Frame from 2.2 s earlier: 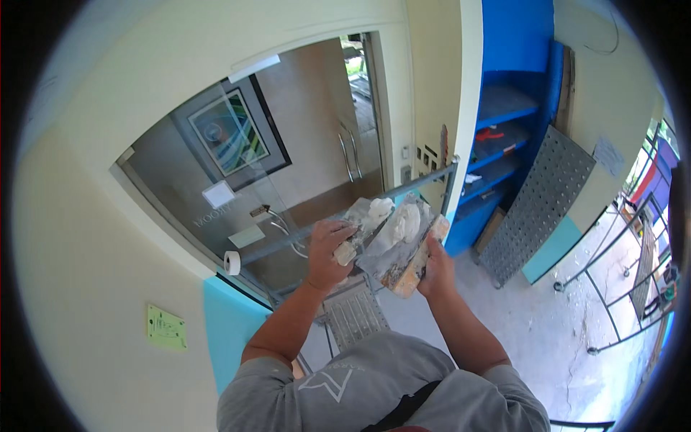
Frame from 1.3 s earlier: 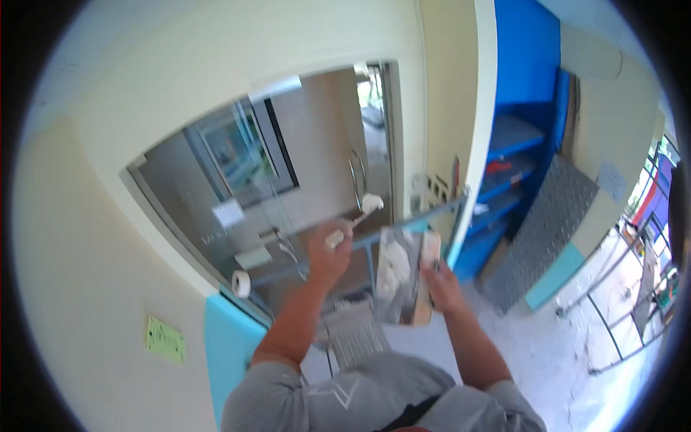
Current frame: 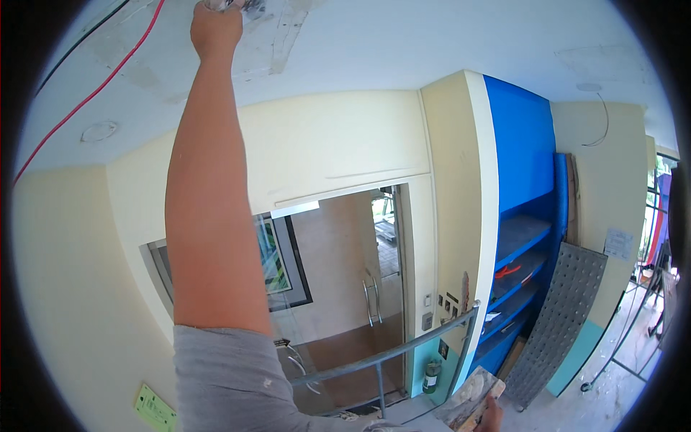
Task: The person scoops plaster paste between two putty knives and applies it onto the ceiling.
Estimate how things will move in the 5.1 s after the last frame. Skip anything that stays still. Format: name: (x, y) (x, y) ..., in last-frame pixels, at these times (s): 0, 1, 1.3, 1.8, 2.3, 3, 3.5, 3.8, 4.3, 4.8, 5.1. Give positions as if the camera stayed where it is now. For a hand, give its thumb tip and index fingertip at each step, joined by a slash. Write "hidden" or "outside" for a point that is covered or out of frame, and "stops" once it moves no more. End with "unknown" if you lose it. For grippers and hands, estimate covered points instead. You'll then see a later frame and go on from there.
small wide-blade putty knife: (240, 5) (258, 15) (283, 7) outside outside (253, 3) (211, 41) (198, 17) (245, 28) (294, 15) (263, 73)
large putty knife with wooden grip: (473, 400) (478, 408) (483, 408) (496, 407) (498, 404) (499, 396) (482, 392) (476, 386) (477, 402) (484, 422) (490, 416)
left hand: outside/(211, 4) (256, 23)/(231, 26) (272, 3)/(269, 3) outside outside (248, 1)/(237, 14) (210, 53)/(203, 63) (198, 11)/(203, 15) (235, 42)/(209, 47) (293, 20)/(266, 34) (262, 82)/(258, 77)
right hand: (490, 398)/(485, 396) (497, 408)/(491, 405) (501, 408)/(496, 408) (508, 416)/(502, 413) (510, 414)/(510, 407) (508, 410)/(501, 408) (487, 409)/(493, 400) (487, 400)/(480, 399) (489, 410)/(482, 410) (498, 429)/(493, 427) (509, 415)/(503, 416)

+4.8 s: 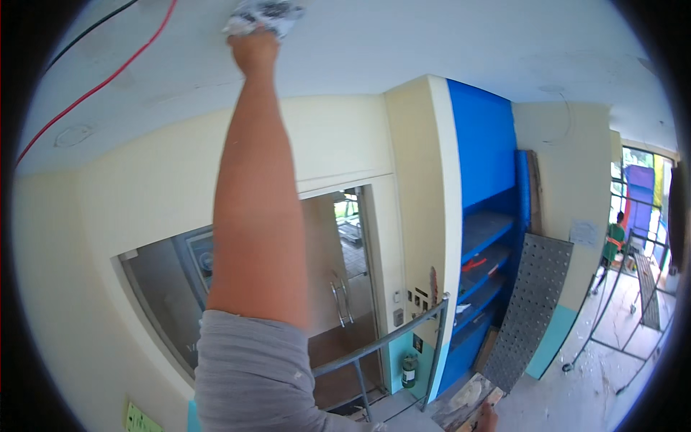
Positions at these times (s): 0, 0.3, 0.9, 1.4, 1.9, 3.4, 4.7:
small wide-blade putty knife: (263, 18) (225, 76) (434, 360) (427, 380) (435, 378) (319, 242) (165, 26)
large putty knife with wooden grip: (469, 403) (473, 396) (455, 384) (468, 395) (499, 386) (477, 395) (468, 372)
left hand: (262, 24)/(234, 37) (224, 86)/(220, 81) (440, 352)/(445, 357) (439, 368)/(435, 371) (428, 379)/(426, 367) (319, 248)/(301, 246) (162, 29)/(168, 29)
right hand: (484, 407)/(478, 405) (492, 392)/(485, 394) (475, 372)/(464, 375) (490, 383)/(479, 384) (518, 380)/(512, 380) (484, 396)/(486, 390) (477, 385)/(481, 376)

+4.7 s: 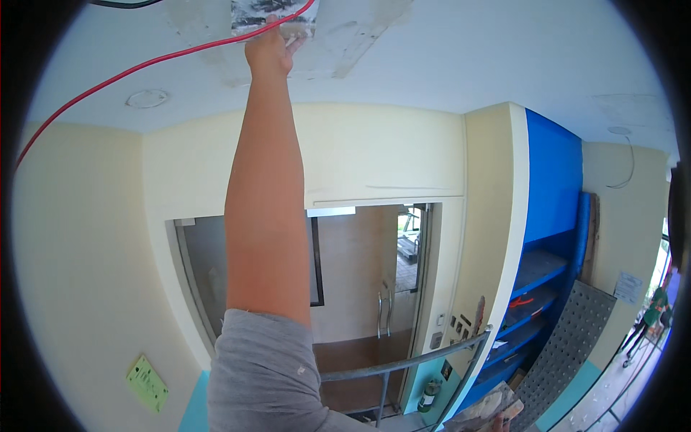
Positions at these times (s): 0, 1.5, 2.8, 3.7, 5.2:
small wide-blade putty knife: (274, 16) (338, 7) (408, 375) (450, 383) (217, 1)
large putty knife with wooden grip: (486, 410) (499, 422) (429, 399) (490, 401) (464, 386)
left hand: (272, 18)/(276, 19) (336, 9)/(302, 9) (408, 358)/(411, 358) (443, 385)/(441, 368) outside
right hand: (490, 425)/(497, 417) outside/(508, 430) (448, 389)/(436, 389) (499, 402)/(500, 395) (478, 392)/(478, 388)

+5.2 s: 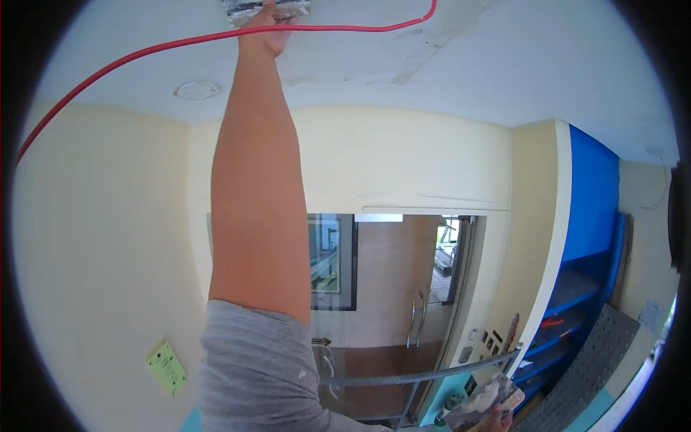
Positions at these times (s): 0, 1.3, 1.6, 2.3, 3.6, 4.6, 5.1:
small wide-blade putty knife: (267, 10) (152, 19) (235, 118) (393, 395) (413, 377) (258, 133) (224, 53)
large putty knife with wooden grip: (484, 404) (467, 407) (461, 413) (435, 408) (450, 404) (447, 405) (440, 403)
left hand: (265, 2)/(277, 4) (151, 27)/(123, 43) (227, 129)/(202, 134) (395, 383)/(391, 382) (403, 376)/(401, 361) (258, 140)/(246, 128) outside
right hand: (496, 411)/(497, 408) (484, 411)/(483, 409) (472, 410)/(474, 402) (455, 400)/(449, 397) (457, 405)/(460, 397) (453, 408)/(459, 398) (449, 406)/(465, 397)

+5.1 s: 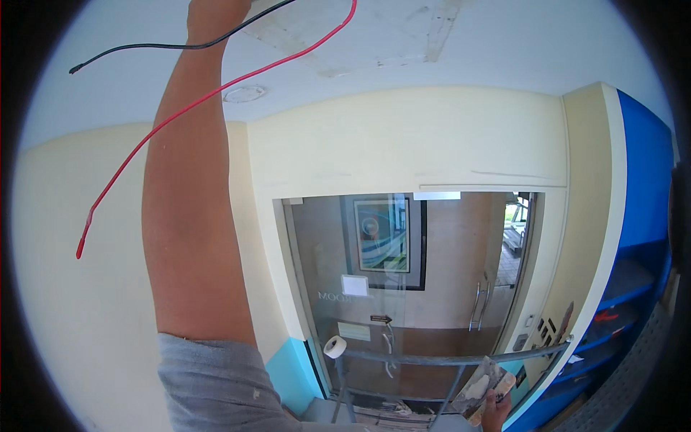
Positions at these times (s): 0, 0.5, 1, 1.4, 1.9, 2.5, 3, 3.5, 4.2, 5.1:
small wide-blade putty knife: (254, 56) outside (180, 1) (280, 20) (328, 24) (421, 152) (456, 385) (440, 354) (493, 349) (477, 59)
large putty knife with wooden grip: (482, 391) (481, 395) (485, 397) (491, 401) (516, 420) (511, 412) (477, 399) (499, 384) (521, 384) outside
left hand: outside outside outside/(163, 4) (287, 26)/(290, 26) (321, 28)/(332, 30) (400, 150)/(409, 150) (458, 381)/(467, 374) (437, 357)/(433, 344) (486, 350)/(485, 332) (465, 57)/(467, 51)
right hand: (489, 396)/(507, 389) (487, 401)/(502, 398) (490, 403)/(502, 402) (497, 409)/(504, 407) (517, 430)/(526, 428) (525, 411)/(522, 406) (501, 394)/(495, 391) (509, 386)/(515, 381) (520, 395)/(530, 389) outside

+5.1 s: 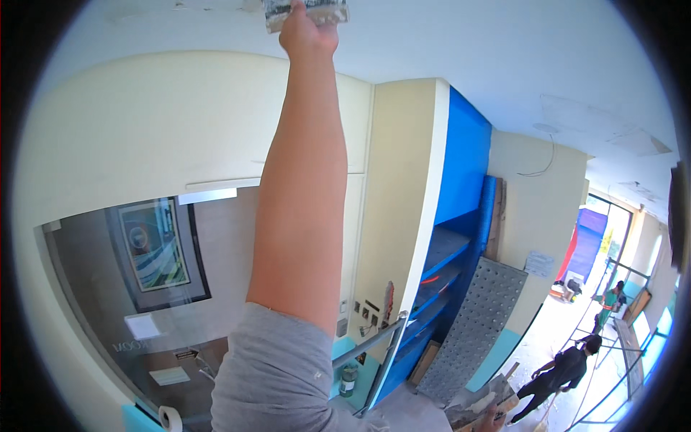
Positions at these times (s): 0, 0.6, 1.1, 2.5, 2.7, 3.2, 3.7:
small wide-blade putty knife: (308, 12) (345, 5) hidden (398, 365) (408, 378) (380, 398) (394, 374)
large putty knife with wooden grip: (483, 406) (493, 418) (491, 417) (448, 397) (441, 396) (443, 393) (454, 394)
left hand: (292, 6)/(298, 1) outside outside (392, 366)/(388, 356) (396, 391)/(397, 378) (366, 395)/(373, 388) (386, 374)/(386, 362)
right hand: (491, 412)/(491, 414) (497, 431)/(496, 431) (498, 428)/(497, 428) (468, 395)/(459, 394) (461, 395)/(454, 394) (462, 392)/(457, 389) (461, 395)/(463, 392)

